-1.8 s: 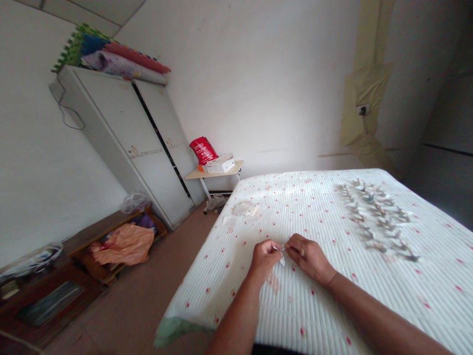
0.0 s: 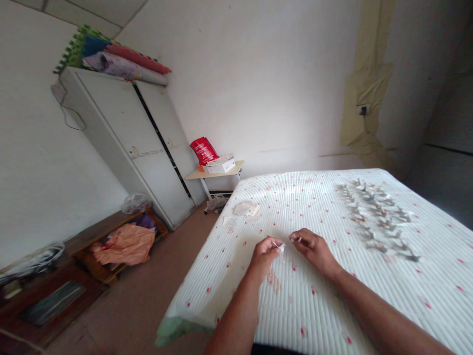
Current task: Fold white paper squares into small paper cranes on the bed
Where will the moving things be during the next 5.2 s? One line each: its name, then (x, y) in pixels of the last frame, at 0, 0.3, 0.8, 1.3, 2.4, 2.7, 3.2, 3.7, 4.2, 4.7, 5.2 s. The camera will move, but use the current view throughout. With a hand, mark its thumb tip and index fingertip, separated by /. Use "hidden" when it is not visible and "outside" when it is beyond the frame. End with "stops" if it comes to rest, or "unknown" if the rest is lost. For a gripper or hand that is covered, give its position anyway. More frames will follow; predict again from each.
small white paper crane: (281, 248) (283, 248) (286, 247) (288, 255) stops
left hand: (282, 250)/(282, 246) (283, 253)/(283, 241) (285, 252)/(289, 237) (287, 261)/(286, 255) (281, 261)/(289, 263) (282, 260)/(287, 262) (280, 262)/(290, 261) (278, 260)/(291, 255) (278, 260)/(290, 256) (279, 262)/(288, 262) (279, 261)/(290, 257)
right hand: (296, 241)/(292, 242) (292, 246)/(288, 247) (295, 249)/(293, 253) (303, 250)/(301, 258) (300, 262)/(293, 262) (295, 263)/(292, 264) (298, 264)/(292, 262) (302, 259)/(291, 258) (304, 255)/(296, 258) (300, 261)/(292, 261) (300, 263)/(290, 261)

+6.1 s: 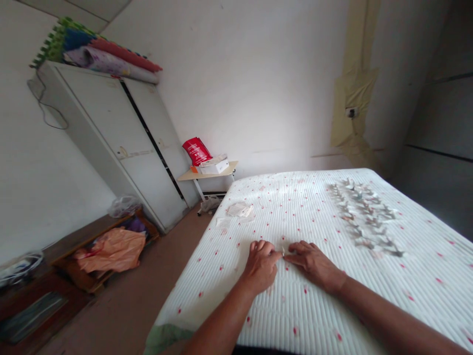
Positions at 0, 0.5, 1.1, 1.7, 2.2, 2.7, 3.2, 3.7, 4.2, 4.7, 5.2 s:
left hand: (273, 261)/(283, 257) (274, 262)/(282, 261) (275, 259)/(282, 260) (274, 259)/(283, 260) (270, 260)/(281, 255) (273, 263)/(284, 262) (273, 263)/(284, 262) (274, 263)/(284, 262) (273, 262)/(285, 260) (273, 261)/(285, 259) (288, 262)/(285, 260)
right hand: (293, 262)/(283, 261) (293, 260)/(287, 259) (292, 261)/(287, 260) (292, 260)/(286, 259) (298, 256)/(288, 257) (297, 259)/(289, 262) (291, 247)/(283, 249) (296, 255)/(289, 257) (296, 256)/(290, 261) (294, 257)/(287, 261) (292, 254)/(286, 258)

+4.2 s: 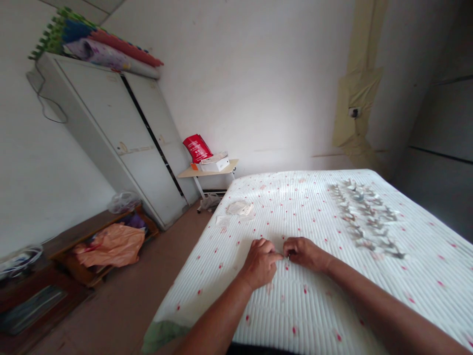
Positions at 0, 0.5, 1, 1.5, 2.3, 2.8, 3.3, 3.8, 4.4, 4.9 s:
left hand: (273, 261)/(285, 260) (273, 261)/(284, 259) (287, 262)/(284, 259) (286, 259)/(284, 260) (282, 258)/(284, 262) stops
right hand: (295, 256)/(289, 261) (294, 257)/(286, 260) (292, 254)/(286, 258) (291, 253)/(284, 259) (290, 250)/(286, 256) (292, 253)/(289, 258) (290, 252)/(288, 258) (292, 253)/(290, 258) (293, 255)/(285, 252) (297, 257)/(290, 262)

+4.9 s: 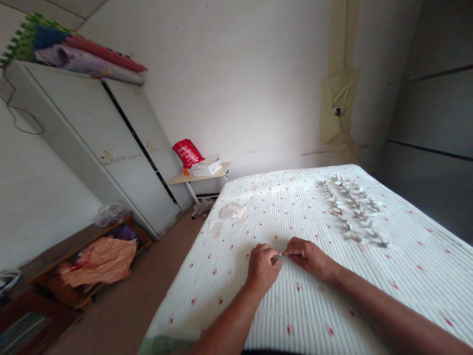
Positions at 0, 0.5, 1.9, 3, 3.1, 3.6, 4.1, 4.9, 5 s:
left hand: (276, 260)/(279, 260) (270, 261)/(282, 257) (268, 259)/(276, 251) (257, 256)/(264, 251) (256, 258)/(263, 252) (257, 259)/(264, 253) (258, 259)/(264, 253) (259, 261)/(266, 258) (260, 261)/(266, 258)
right hand: (289, 256)/(283, 261) (287, 258)/(284, 262) (290, 265)/(285, 265) (295, 289)/(283, 265) (294, 287)/(281, 263) (286, 281)/(279, 256) (284, 278)/(279, 255) (299, 254)/(298, 258) (294, 251)/(294, 253)

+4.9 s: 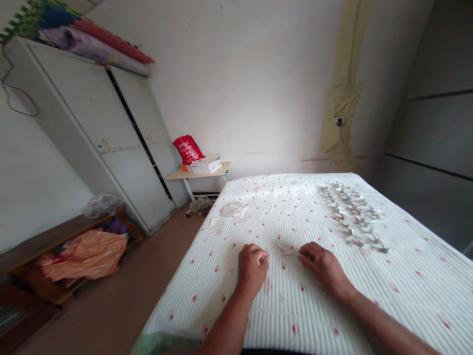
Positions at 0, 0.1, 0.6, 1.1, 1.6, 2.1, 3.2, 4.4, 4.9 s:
small white paper crane: (287, 250) (287, 249) (276, 254) (285, 249) (386, 216) (382, 221) (382, 221) (379, 221) (377, 221)
right hand: (303, 255)/(301, 259) (298, 252)/(297, 254) (287, 250)/(290, 252) (293, 245)/(294, 250) (396, 216)/(398, 223) (392, 223)/(391, 228) (389, 223)/(391, 228) (390, 223)/(391, 226) (387, 224)/(386, 222)

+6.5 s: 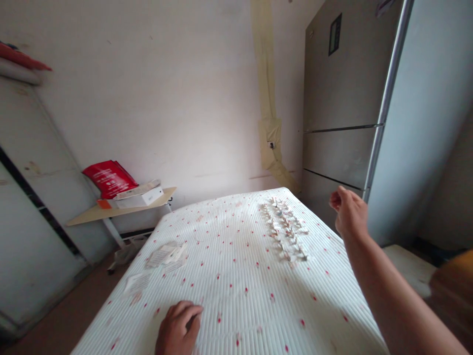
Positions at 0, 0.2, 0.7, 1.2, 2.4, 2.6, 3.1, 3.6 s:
white paper square: hidden hidden hidden (158, 274) (180, 262) (175, 263) (184, 266) (177, 267)
left hand: (197, 315)/(203, 314) (197, 315)/(203, 314) (192, 312)/(201, 307) (162, 280)/(169, 274) (181, 272)/(187, 269) (174, 273)/(181, 268) (181, 278)/(184, 272) (186, 281)/(190, 267)
right hand: (341, 189)/(334, 197) (287, 212)/(288, 226) (218, 315)/(214, 297) (222, 307)/(216, 301) (188, 322)/(192, 322) (190, 320)/(192, 322) unknown

